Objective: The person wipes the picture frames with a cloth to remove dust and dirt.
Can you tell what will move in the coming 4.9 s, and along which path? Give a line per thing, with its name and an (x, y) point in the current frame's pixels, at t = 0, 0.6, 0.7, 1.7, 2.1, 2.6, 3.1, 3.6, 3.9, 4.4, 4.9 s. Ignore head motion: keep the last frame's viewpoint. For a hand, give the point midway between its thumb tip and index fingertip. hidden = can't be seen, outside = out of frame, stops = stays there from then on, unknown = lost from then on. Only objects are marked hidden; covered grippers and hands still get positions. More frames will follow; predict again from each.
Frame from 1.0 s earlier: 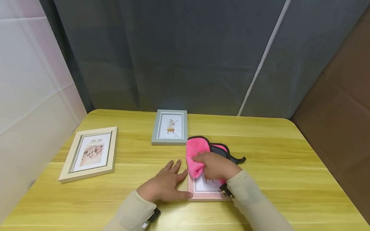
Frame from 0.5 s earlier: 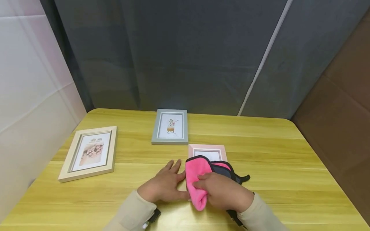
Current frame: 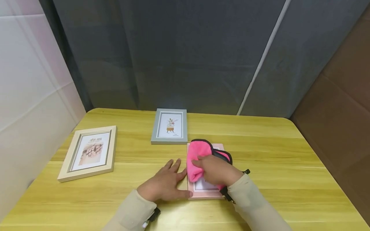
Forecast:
pink and gray cleaning cloth: (201, 157) (203, 170) (203, 165) (229, 158) (225, 153) (209, 168) (220, 164) (208, 171) (223, 165) (226, 167) (212, 171)
left hand: (183, 180) (183, 180) (183, 180) (182, 177) (185, 170) (185, 160) stops
right hand: (190, 166) (190, 183) (191, 176) (220, 157) (217, 153) (200, 174) (209, 177) (199, 183) (208, 179) (210, 183) (201, 183)

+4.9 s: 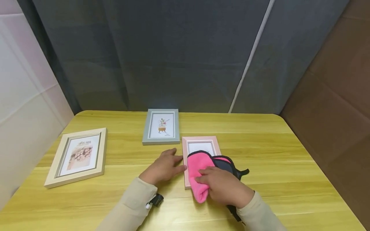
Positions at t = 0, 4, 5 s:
pink and gray cleaning cloth: (205, 169) (259, 153) (245, 155)
pink picture frame: (202, 162) (221, 127) (221, 127)
blue-gray picture frame: (162, 126) (181, 170) (186, 171)
left hand: (177, 161) (153, 183) (158, 182)
right hand: (194, 182) (244, 155) (237, 153)

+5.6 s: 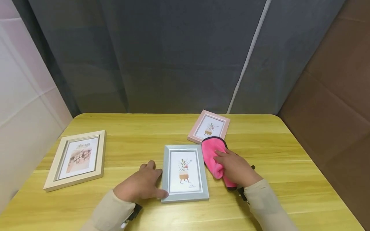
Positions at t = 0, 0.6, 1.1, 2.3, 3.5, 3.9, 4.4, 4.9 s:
pink and gray cleaning cloth: (216, 157) (235, 150) (204, 173) (204, 181) (200, 161) (201, 169) (199, 155) (203, 180)
right hand: (211, 161) (228, 150) (201, 176) (195, 192) (190, 173) (192, 178) (188, 168) (194, 191)

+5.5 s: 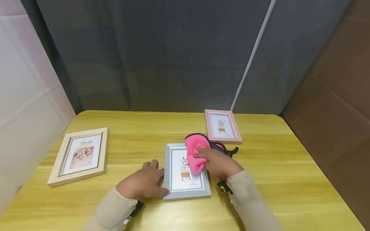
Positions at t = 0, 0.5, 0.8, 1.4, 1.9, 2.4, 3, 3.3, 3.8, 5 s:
pink and gray cleaning cloth: (201, 150) (209, 148) (190, 155) (201, 149) (211, 149) (196, 152) (197, 151) (204, 151) (198, 150) (185, 166)
right hand: (190, 159) (194, 157) (179, 165) (186, 159) (197, 159) (185, 163) (183, 163) (190, 162) (184, 161) (172, 179)

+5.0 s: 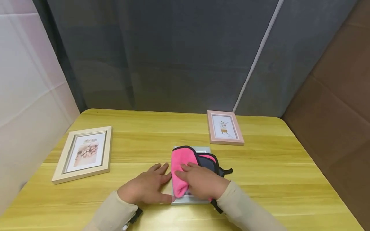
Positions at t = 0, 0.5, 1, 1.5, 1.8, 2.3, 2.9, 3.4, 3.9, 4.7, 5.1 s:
pink and gray cleaning cloth: (188, 165) (189, 176) (188, 159) (188, 181) (188, 164) (190, 183) (190, 160) (190, 158) (196, 161) (210, 166) (200, 175)
left hand: (167, 185) (168, 185) (166, 185) (169, 185) (168, 184) (168, 185) (167, 185) (166, 185) (162, 171) (166, 162) (166, 162)
right hand: (176, 178) (179, 188) (175, 172) (177, 194) (175, 176) (175, 195) (178, 174) (175, 172) (187, 165) (194, 182) (187, 190)

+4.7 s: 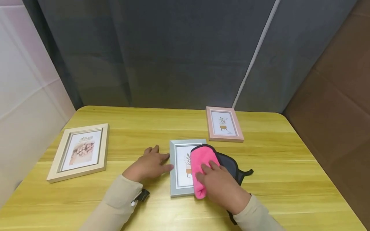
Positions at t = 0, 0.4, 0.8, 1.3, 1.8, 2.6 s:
pink and gray cleaning cloth: (208, 164) (197, 173) (193, 174) (207, 167) (201, 169) hidden
right hand: (192, 181) (185, 188) (182, 187) (194, 183) (189, 184) unknown

